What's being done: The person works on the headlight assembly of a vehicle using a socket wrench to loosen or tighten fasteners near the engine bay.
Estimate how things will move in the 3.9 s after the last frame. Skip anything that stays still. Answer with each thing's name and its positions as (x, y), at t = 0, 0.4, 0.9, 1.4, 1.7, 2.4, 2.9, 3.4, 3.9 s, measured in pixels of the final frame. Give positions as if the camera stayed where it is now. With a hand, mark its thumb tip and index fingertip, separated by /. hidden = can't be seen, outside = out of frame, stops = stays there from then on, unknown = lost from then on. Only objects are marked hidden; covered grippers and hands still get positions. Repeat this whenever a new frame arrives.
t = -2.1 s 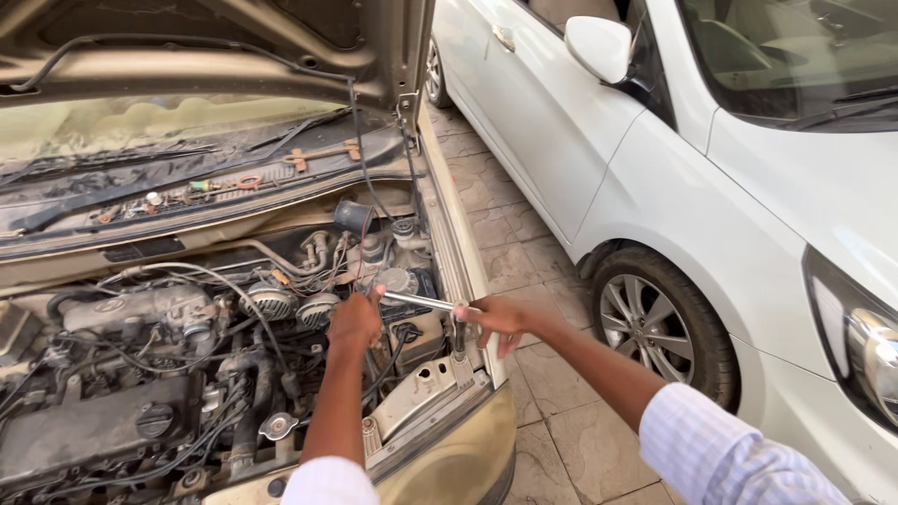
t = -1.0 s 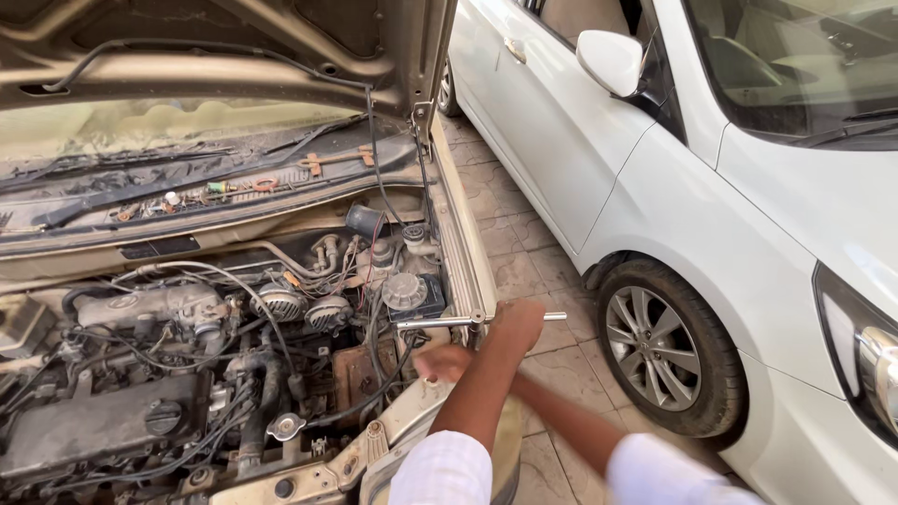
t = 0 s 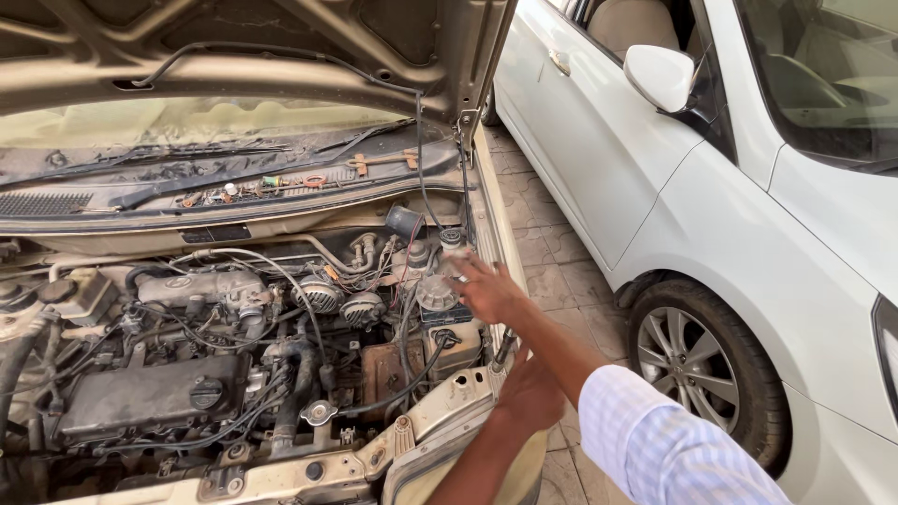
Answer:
chrome T-handle socket wrench: (505, 331) (494, 325) (494, 319) (506, 316) (498, 322) (506, 329) (510, 331) (502, 327) (498, 352)
left hand: (563, 383)/(572, 360) (459, 374)/(484, 371) (487, 293)/(458, 318) (525, 325)/(521, 308) (519, 310)/(520, 308) (550, 326)/(550, 320) (518, 377)/(525, 365) (511, 326)/(474, 340) (489, 314)/(475, 305)
right hand: (469, 297)/(441, 280) (490, 295)/(515, 286) (504, 351)/(525, 353) (440, 321)/(436, 327) (478, 422)/(493, 410) (419, 366)/(408, 357) (474, 275)/(486, 280) (533, 317)/(552, 358) (484, 372)/(477, 385)

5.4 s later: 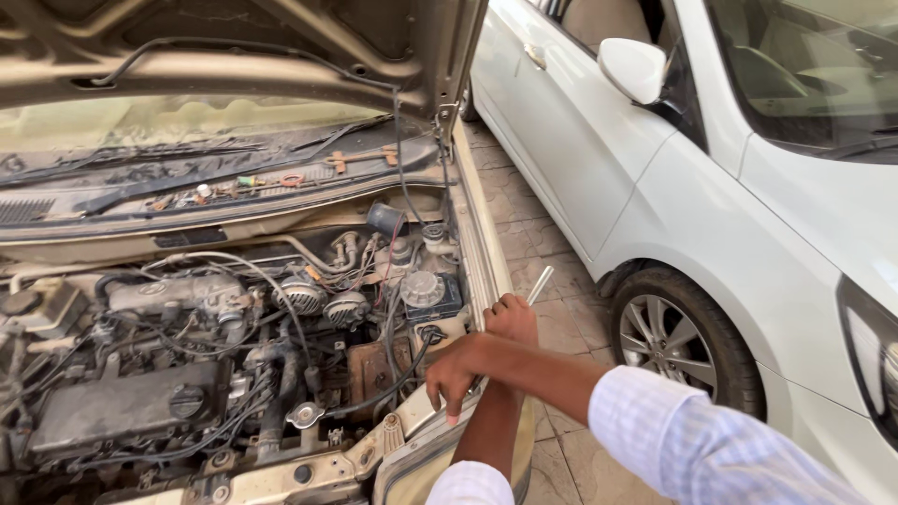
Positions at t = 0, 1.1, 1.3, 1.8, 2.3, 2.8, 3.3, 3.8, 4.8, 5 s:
chrome T-handle socket wrench: (502, 337) (482, 322) (483, 319) (498, 305) (496, 305) (491, 309) (486, 323) (488, 321) (503, 316) (476, 314)
left hand: (518, 308)/(515, 300) (505, 308)/(501, 310) (517, 312)/(510, 311) (550, 309)/(545, 299) (572, 331)/(551, 304) (568, 344)/(554, 329) (562, 378)/(539, 341) (565, 391)/(552, 342) (517, 364)/(492, 324) (472, 368)/(469, 344)
right hand: (458, 422)/(439, 406) (432, 379)/(424, 387) (427, 363)/(417, 373) (423, 338)/(417, 342) (420, 318)/(413, 324) (428, 287)/(418, 290) (441, 270)/(440, 270) (454, 259)/(454, 263) (472, 268)/(467, 266) (470, 291)/(465, 280)

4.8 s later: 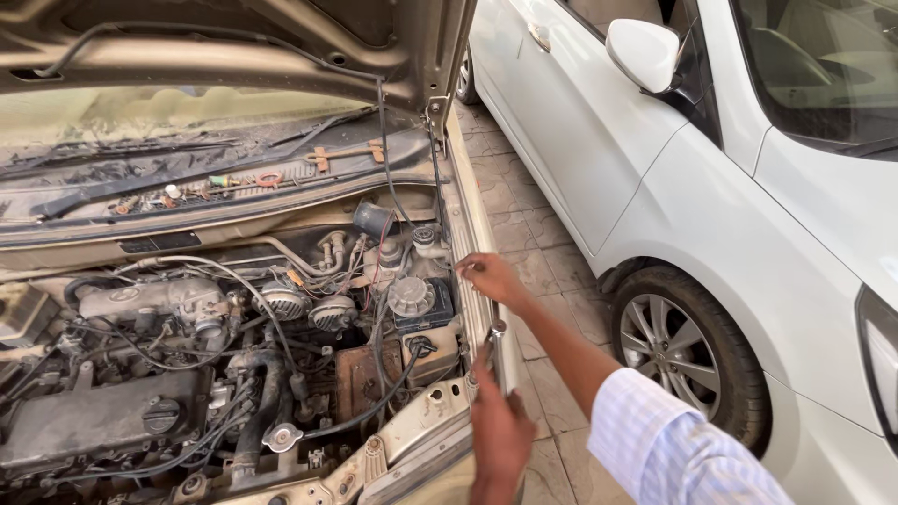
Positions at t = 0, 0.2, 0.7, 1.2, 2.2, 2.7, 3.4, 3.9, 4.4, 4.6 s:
chrome T-handle socket wrench: (497, 330) (466, 328) (490, 334) (489, 334) (479, 332) (521, 331) (496, 327) (484, 331) (478, 331) (479, 337)
left hand: (508, 390)/(481, 345) (460, 392)/(458, 363) (468, 393)/(464, 372) (450, 382)/(452, 386) (424, 323)/(426, 318) (465, 322)/(471, 307) (448, 331)/(448, 316) (466, 332)/(461, 329) (458, 329)/(453, 328) (458, 329)/(454, 327)
right hand: (466, 273)/(461, 270) (461, 302)/(457, 288) (496, 365)/(507, 328) (490, 362)/(505, 325) (472, 346)/(508, 335) (525, 353)/(563, 352) (501, 350)/(531, 335) (489, 345)/(509, 334) (478, 341)/(501, 333) (479, 346)/(502, 340)

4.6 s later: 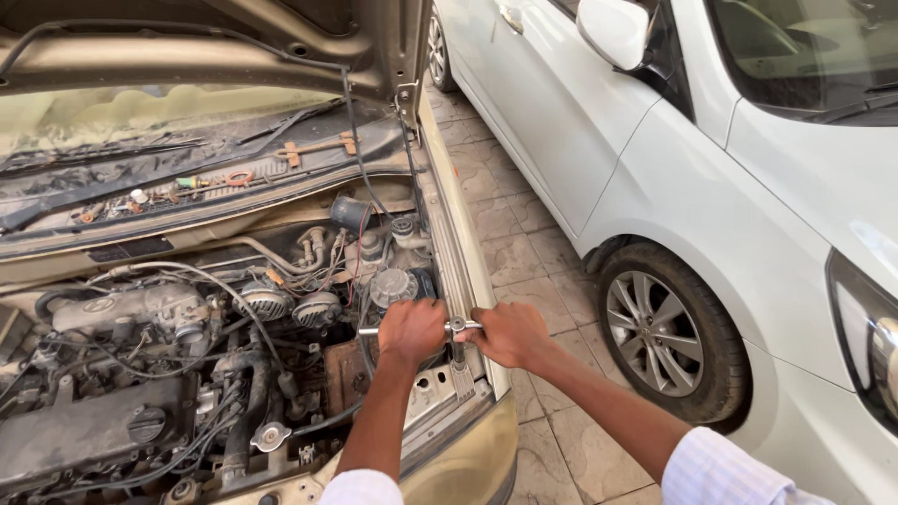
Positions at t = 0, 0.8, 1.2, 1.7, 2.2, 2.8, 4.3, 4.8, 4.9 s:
left hand: (437, 319)/(433, 317) (437, 307)/(431, 303) (422, 323)/(410, 277) (418, 292)/(397, 294) (416, 286)/(396, 294) (435, 278)/(413, 274) (441, 278)/(439, 275) (447, 278)/(439, 283) (445, 283)/(442, 299)
right hand: (457, 334)/(480, 327) (460, 313)/(485, 330) (455, 324)/(484, 340) (453, 332)/(485, 356) (459, 331)/(489, 348) (455, 327)/(470, 353) (460, 324)/(468, 350) (463, 328)/(463, 362) (464, 328)/(461, 360)

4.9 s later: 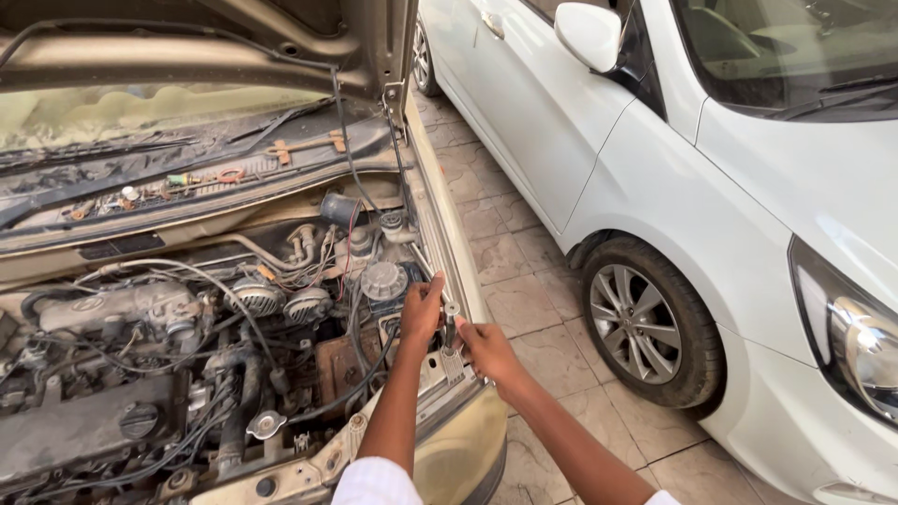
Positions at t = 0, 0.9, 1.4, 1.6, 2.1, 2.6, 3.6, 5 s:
chrome T-handle socket wrench: (450, 310) (470, 311) (467, 317) (468, 313) (466, 313) (465, 311) (465, 314) (496, 263)
left hand: (439, 279)/(435, 295) (481, 305)/(475, 310) (493, 331)/(490, 329) (497, 331)/(493, 330) (504, 335)/(487, 329) (499, 340)/(480, 332) (498, 344)/(482, 343) (375, 440)/(383, 440)
right hand: (459, 320)/(457, 351) (480, 300)/(440, 292) (445, 315)/(456, 299) (454, 302)/(463, 299) (455, 301)/(457, 301) (455, 297)/(459, 302) (461, 303)/(462, 307) (483, 264)/(490, 237)

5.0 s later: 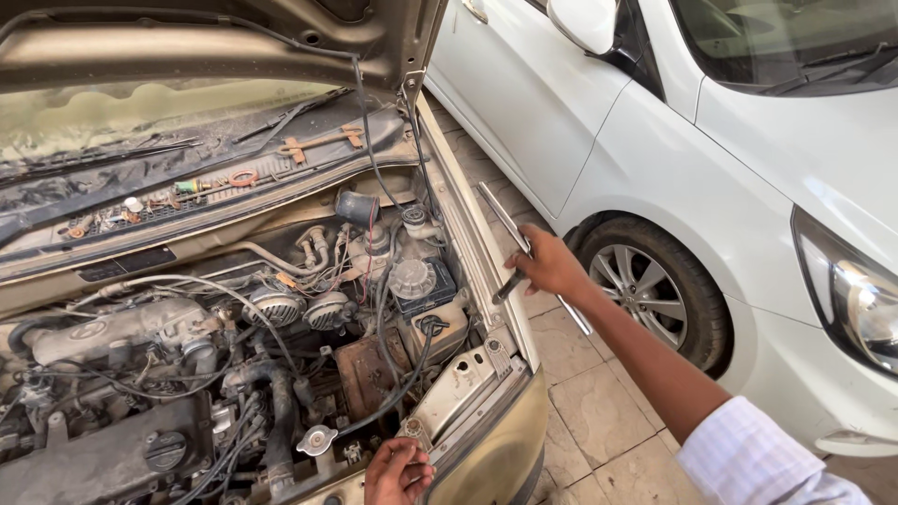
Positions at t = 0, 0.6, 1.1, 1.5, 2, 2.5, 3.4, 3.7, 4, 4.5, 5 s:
chrome T-handle socket wrench: (528, 255) (522, 300) stops
left hand: (405, 445)/(411, 443) (422, 438)/(426, 439) (421, 425)/(427, 424) (439, 415)/(445, 415) (450, 377)/(436, 356) (489, 270)/(490, 268) (489, 273)/(487, 276) (488, 273)/(487, 277) (490, 273)/(490, 276) (489, 279)/(489, 278) (519, 309)/(489, 271)
right hand: (515, 257)/(517, 229) (515, 302)/(513, 276) (518, 297)/(516, 271) (517, 297)/(520, 273) (513, 298)/(509, 278) (505, 312)/(521, 280) (527, 320)/(515, 305) (530, 321)/(512, 307) (530, 319)/(518, 301) (524, 320)/(534, 326) (521, 324)/(531, 323)

